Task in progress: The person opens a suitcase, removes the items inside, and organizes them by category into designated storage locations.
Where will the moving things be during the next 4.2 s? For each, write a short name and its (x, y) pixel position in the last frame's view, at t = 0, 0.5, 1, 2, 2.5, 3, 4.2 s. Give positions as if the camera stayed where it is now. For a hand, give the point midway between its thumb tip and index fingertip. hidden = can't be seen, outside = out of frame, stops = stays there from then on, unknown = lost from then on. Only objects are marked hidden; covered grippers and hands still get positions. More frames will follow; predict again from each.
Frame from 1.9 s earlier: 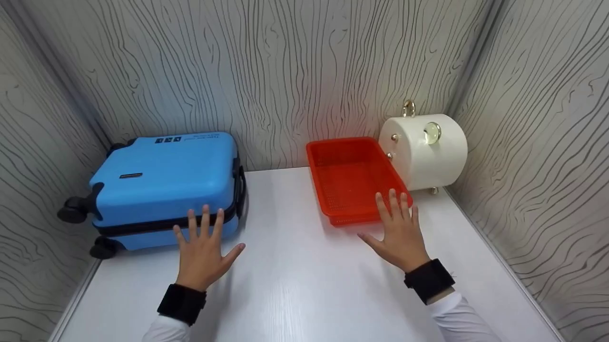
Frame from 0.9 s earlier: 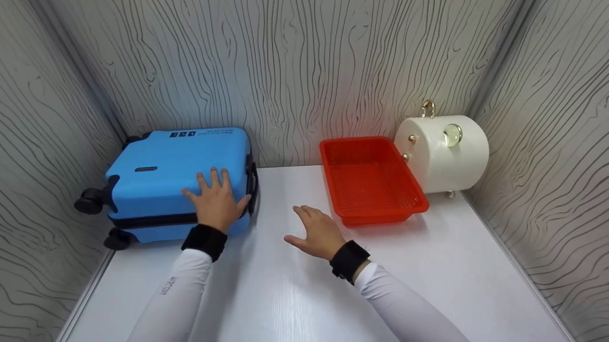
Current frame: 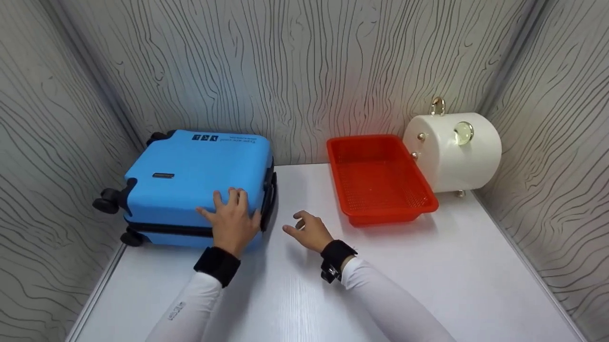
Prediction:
blue hard-shell suitcase: (198, 186) (209, 196) (211, 196) (236, 196) (252, 199) (253, 196) (253, 203)
left hand: (258, 208) (262, 227) (260, 226) (234, 227) (221, 228) (246, 249) (291, 278)
right hand: (297, 230) (292, 219) (289, 224) (279, 253) (269, 272) (318, 258) (328, 231)

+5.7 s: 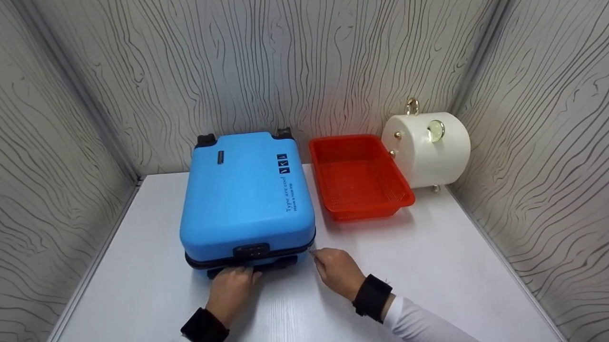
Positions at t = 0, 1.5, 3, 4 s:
left hand: (262, 284) (279, 276) (254, 278) (188, 273)
right hand: (320, 265) (290, 234) (289, 229) (289, 229)

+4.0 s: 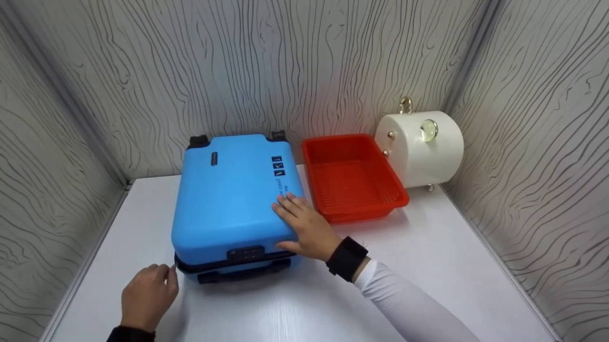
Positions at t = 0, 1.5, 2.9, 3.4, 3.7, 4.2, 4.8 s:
blue hard-shell suitcase: (237, 204) (240, 204) (228, 217) (227, 218) (227, 216) (224, 215) (229, 205)
left hand: (179, 282) (195, 212) (163, 201) (164, 191) (162, 200) (168, 220) (189, 228)
right hand: (281, 234) (299, 231) (282, 240) (250, 267) (264, 257) (281, 237) (301, 218)

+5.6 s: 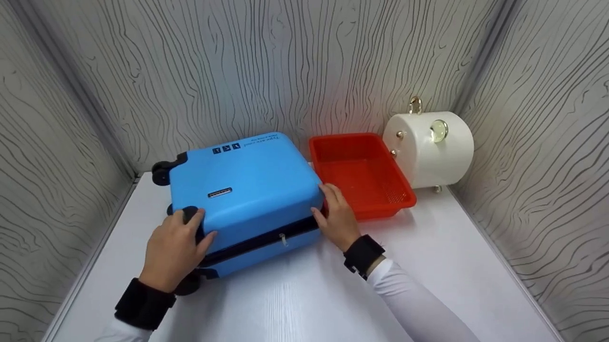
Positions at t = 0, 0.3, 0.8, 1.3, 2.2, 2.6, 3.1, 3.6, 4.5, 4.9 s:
blue hard-shell suitcase: (244, 201) (244, 201) (240, 198) (236, 199) (235, 200) (234, 200) (234, 200) stops
left hand: (217, 231) (212, 229) (219, 232) (242, 236) (220, 225) (221, 225) (221, 226) (189, 203) (162, 218) (170, 234)
right hand: (322, 206) (304, 247) (300, 240) (307, 219) (305, 229) (280, 274) (255, 286) (271, 250) (277, 233) (293, 208)

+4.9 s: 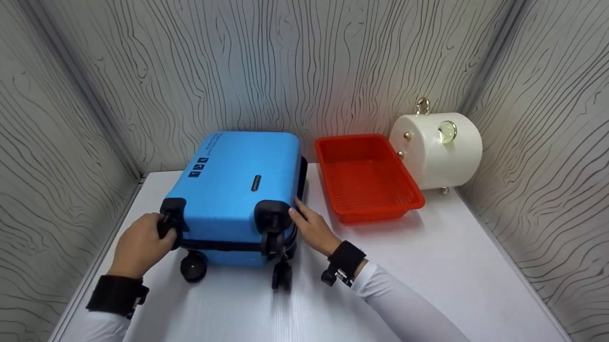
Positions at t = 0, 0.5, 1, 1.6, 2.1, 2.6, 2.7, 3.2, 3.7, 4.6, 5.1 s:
left hand: (178, 236) (199, 246) (203, 247) (215, 231) (216, 231) (215, 232) (214, 232) (214, 232) (215, 232) (243, 279) (241, 281)
right hand: (300, 210) (313, 194) (323, 212) (322, 245) (323, 251) (313, 258) (310, 260) (282, 274) (248, 282) (273, 227) (296, 213)

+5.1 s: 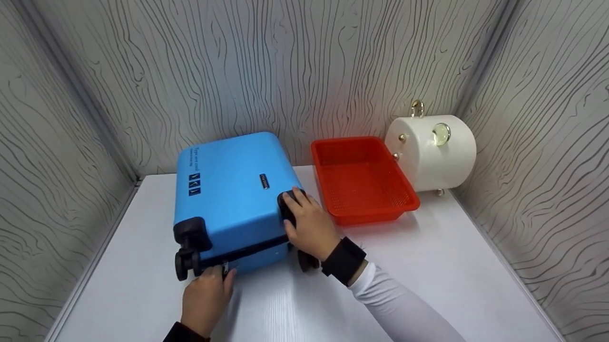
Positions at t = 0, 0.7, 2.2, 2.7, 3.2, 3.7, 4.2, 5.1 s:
blue hard-shell suitcase: (238, 201) (238, 201) (238, 202) (238, 202) (238, 201) (229, 196) (221, 193) (198, 205)
left hand: (237, 284) (232, 283) (186, 261) (176, 238) (228, 248) (237, 242) (218, 235) (145, 228)
right hand: (292, 215) (294, 213) (294, 214) (304, 223) (303, 223) (279, 216) (277, 212) (291, 250)

